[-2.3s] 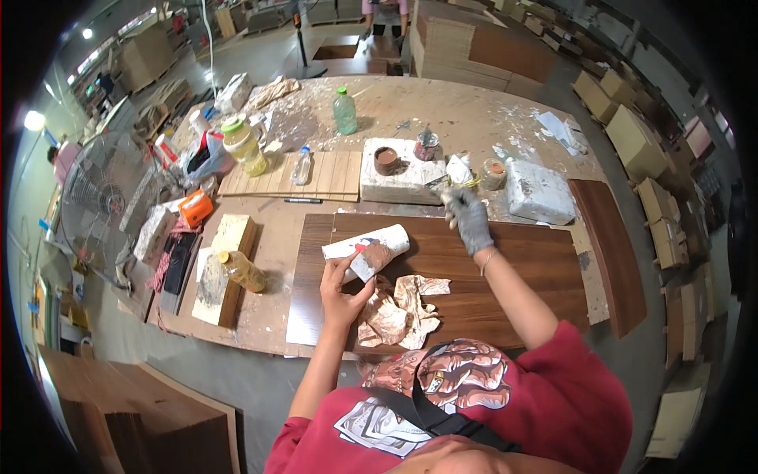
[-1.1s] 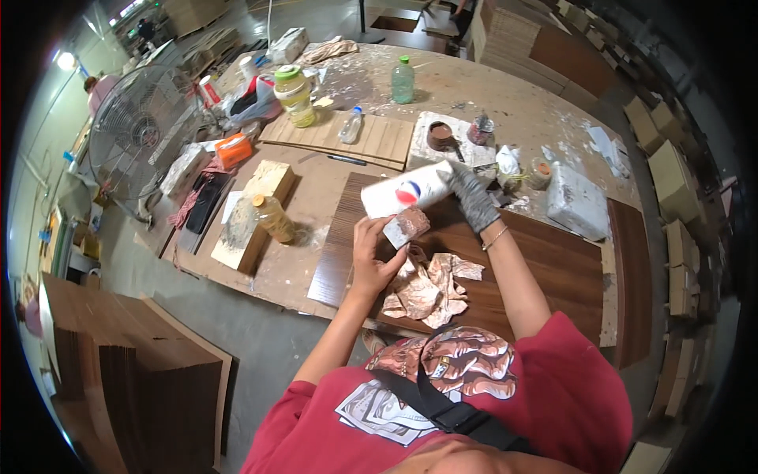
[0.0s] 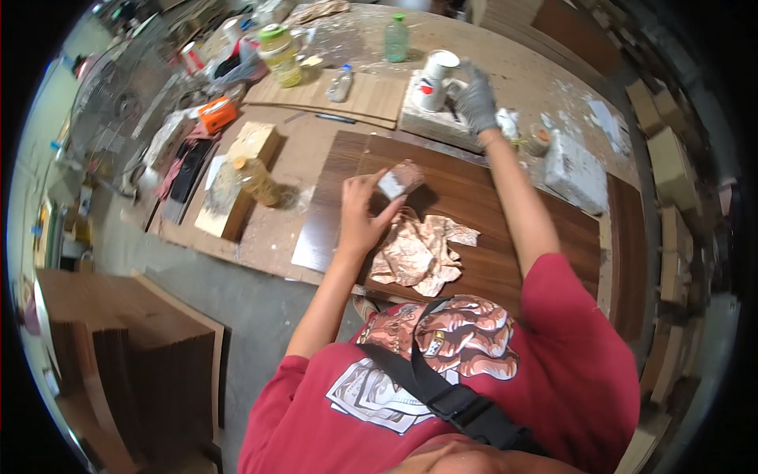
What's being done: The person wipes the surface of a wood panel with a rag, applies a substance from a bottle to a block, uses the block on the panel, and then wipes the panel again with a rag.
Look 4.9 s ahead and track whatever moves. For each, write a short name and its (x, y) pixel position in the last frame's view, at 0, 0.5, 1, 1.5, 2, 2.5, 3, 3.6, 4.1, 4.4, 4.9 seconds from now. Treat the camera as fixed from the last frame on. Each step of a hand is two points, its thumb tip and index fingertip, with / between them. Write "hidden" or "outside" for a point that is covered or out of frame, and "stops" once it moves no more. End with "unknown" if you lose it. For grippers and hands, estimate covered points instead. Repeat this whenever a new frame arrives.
small sanding block: (400, 180) (401, 189) (430, 193) (445, 169) (381, 135) (360, 164) (330, 256) (321, 277) (375, 146) (370, 126) (404, 114)
stained rag: (419, 251) (419, 251) (419, 251) (421, 259) (392, 252) (388, 252) (412, 245) (413, 245) (392, 254) (399, 249) (368, 154)
left hand: (398, 199)/(387, 170) (389, 204)/(383, 185) (413, 278)/(409, 206) (422, 302)/(432, 273) (402, 270)/(394, 258) (401, 269)/(401, 251) (410, 272)/(410, 250) (408, 265)/(410, 249) (396, 273)/(405, 250) (398, 273)/(409, 245) (373, 172)/(370, 146)
right hand: (446, 82)/(460, 59) (401, 191)/(393, 194) (443, 192)/(425, 188) (456, 167)/(438, 165) (380, 143)/(380, 129) (368, 176)/(365, 162) (345, 268)/(333, 251) (333, 284)/(316, 273) (377, 154)/(374, 139) (372, 133)/(369, 120) (404, 117)/(403, 105)

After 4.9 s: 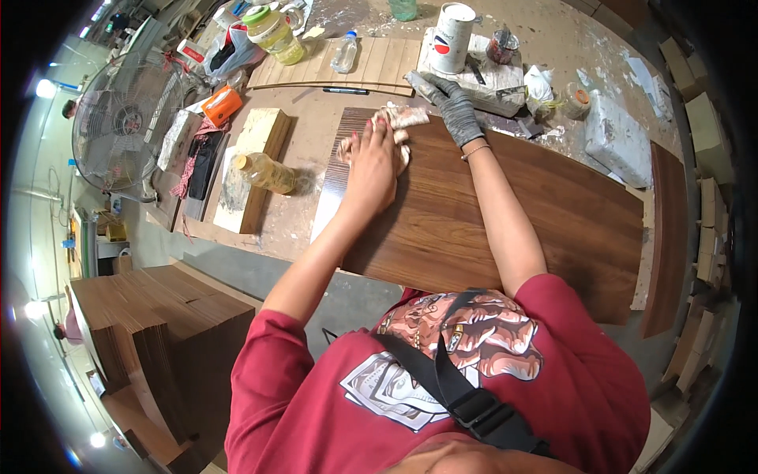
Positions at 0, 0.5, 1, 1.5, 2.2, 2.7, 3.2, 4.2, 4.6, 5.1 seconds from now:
small sanding block: (422, 85) (425, 82) (420, 79) (427, 79) (419, 82) (428, 79) stops
stained rag: (386, 134) (370, 157) (375, 138) (374, 151) (368, 162) (350, 259) (350, 249) (352, 182) (396, 163) (383, 147)
left hand: (393, 151)/(387, 124) (373, 180)/(374, 149) (384, 149)/(383, 120) (380, 168)/(385, 140) (376, 186)/(378, 156) (354, 282)/(356, 251) (357, 271)/(357, 244) (360, 199)/(356, 172) (407, 175)/(398, 148) (399, 166)/(386, 132)
right hand: (422, 89)/(420, 76) (427, 85)/(423, 75) (425, 81)/(420, 70) (439, 82)/(432, 73) (429, 85)/(421, 77) (436, 81)/(429, 75) (450, 83)/(441, 72) (446, 79)/(437, 69) (443, 83)/(436, 72) (442, 87)/(435, 72)

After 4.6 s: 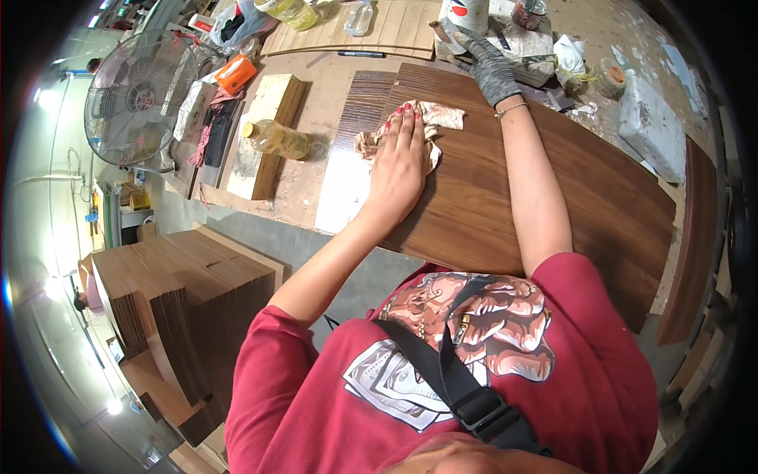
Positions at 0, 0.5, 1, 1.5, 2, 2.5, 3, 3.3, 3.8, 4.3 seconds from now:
small sanding block: (448, 37) (446, 36) (459, 37) (466, 37) (454, 66) (423, 53) (480, 50) (508, 151) (458, 213) (477, 200)
stained rag: (409, 130) (393, 113) (361, 223) (347, 263) (336, 206) (415, 134) (435, 116) (472, 120) (479, 111) (482, 111)
dark wood panel: (523, 178) (523, 178) (523, 178) (515, 168) (513, 173) (511, 179) (527, 158) (553, 155) (553, 139) (553, 139)
left hand: (420, 143)/(411, 114) (411, 133)/(397, 97) (369, 251)/(366, 217) (348, 278)/(349, 263) (319, 233)/(314, 205) (419, 158)/(413, 122) (425, 139)/(433, 107) (465, 138)/(476, 111) (475, 129)/(484, 103) unknown
right hand: (460, 46)/(453, 35) (460, 50)/(451, 34) (472, 52)/(465, 34) (489, 47)/(477, 33) (451, 67)/(446, 57) (440, 72)/(432, 51) (481, 52)/(474, 49) (510, 161)/(504, 147) (452, 227)/(468, 203) (469, 212)/(489, 196)

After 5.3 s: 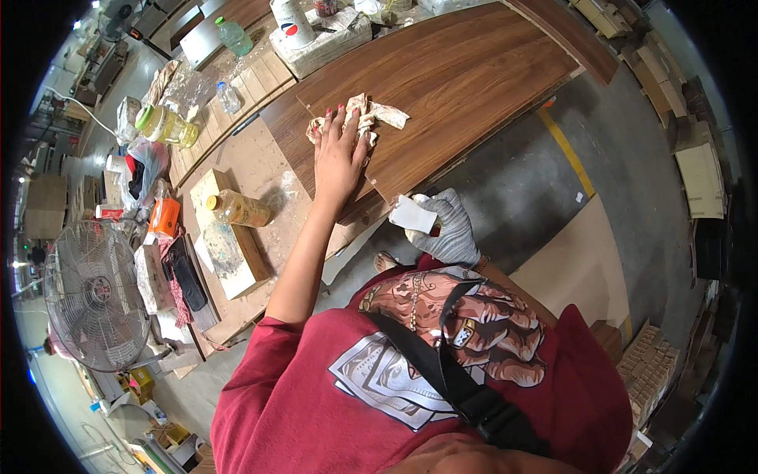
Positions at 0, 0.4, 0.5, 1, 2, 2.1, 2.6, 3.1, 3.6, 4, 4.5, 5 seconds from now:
small sanding block: (413, 214) (412, 218) (408, 215) (446, 91) (464, 86) (464, 85) (436, 193) (447, 180) (465, 164) (460, 166) (471, 164) (554, 112)
stained rag: (358, 120) (359, 119) (361, 118) (411, 173) (399, 195) (397, 197) (324, 139) (398, 100) (397, 99) (396, 98) (378, 114) (366, 129)
left hand: (363, 138)/(357, 111) (362, 136)/(352, 112) (359, 134)/(355, 114) (402, 199)/(412, 169) (391, 219)/(409, 200) (387, 222)/(406, 204) (306, 168)/(314, 136) (394, 117)/(393, 94) (393, 117)/(391, 95) (389, 117)/(387, 94) (369, 135)/(369, 110) (350, 156)/(355, 130)
right hand: (411, 231)/(418, 202) (408, 235)/(415, 205) (405, 234)/(411, 204) (454, 91)/(450, 83) (469, 88)/(458, 83) (469, 88)/(458, 82) (426, 211)/(444, 178) (437, 196)/(456, 169) (454, 178)/(476, 153) (452, 176)/(473, 150) (463, 174)/(486, 151) (543, 119)/(560, 106)

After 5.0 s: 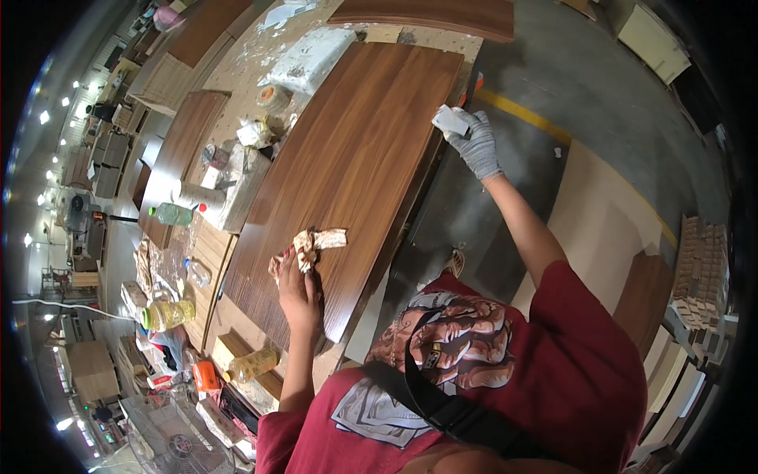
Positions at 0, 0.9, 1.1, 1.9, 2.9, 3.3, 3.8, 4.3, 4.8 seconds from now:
small sanding block: (450, 121) (471, 98) (461, 120) (461, 139) (537, 138) (556, 160) (563, 118) (548, 85) (517, 81)
stained rag: (304, 249) (302, 245) (346, 192) (352, 238) (402, 99) (414, 71) (445, 64) (504, 95) (299, 215)
left hand: (305, 276)/(297, 255) (302, 269)/(294, 245) (345, 217)/(338, 191) (348, 264)/(351, 236) (394, 117)/(405, 94) (413, 84)/(421, 67) (453, 70)/(451, 63) (499, 102)/(498, 94) (317, 237)/(298, 223)
right hand: (445, 136)/(452, 112) (473, 104)/(478, 91) (461, 126)/(466, 112) (463, 149)/(468, 134) (537, 143)/(542, 137) (556, 163)/(559, 159) (561, 122)/(563, 116) (548, 88)/(545, 86) (524, 85)/(513, 77)

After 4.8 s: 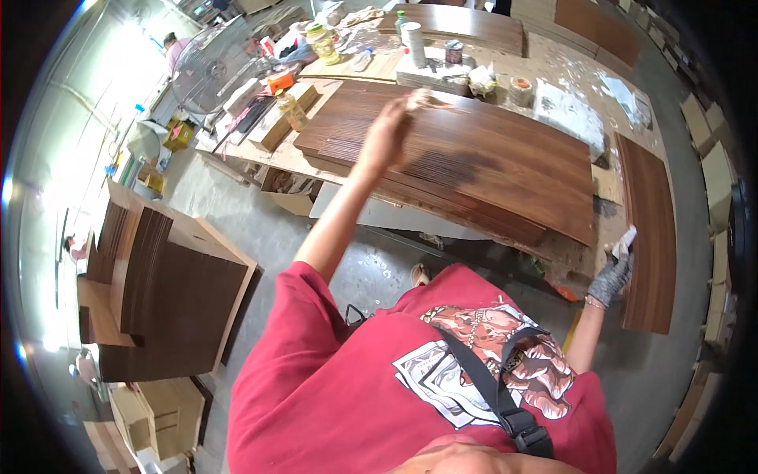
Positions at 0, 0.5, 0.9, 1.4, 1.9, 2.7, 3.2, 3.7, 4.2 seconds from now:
small sanding block: (624, 242) (567, 210) (584, 178) (606, 203) (621, 222) (553, 123) (545, 164) (549, 223) (538, 195)
stained rag: (424, 101) (341, 172) (408, 163) (502, 196) (581, 247) (485, 139) (471, 134) (462, 128) (458, 128)
dark wood panel: (474, 154) (389, 155) (446, 151) (465, 129) (544, 129) stops
left hand: (413, 124)/(417, 104) (339, 187)/(338, 165) (399, 182)/(406, 161) (485, 210)/(514, 198) (565, 253)/(586, 245) (483, 159)/(485, 139) (468, 154)/(471, 132) (457, 146)/(460, 126) (455, 145)/(456, 126)
right hand: (624, 249)/(625, 237) (565, 211)/(562, 204) (583, 184)/(581, 177) (606, 210)/(605, 204) (620, 224)/(615, 218) (554, 130)/(548, 117) (550, 178)/(548, 157) (553, 238)/(552, 209) (541, 210)/(545, 187)

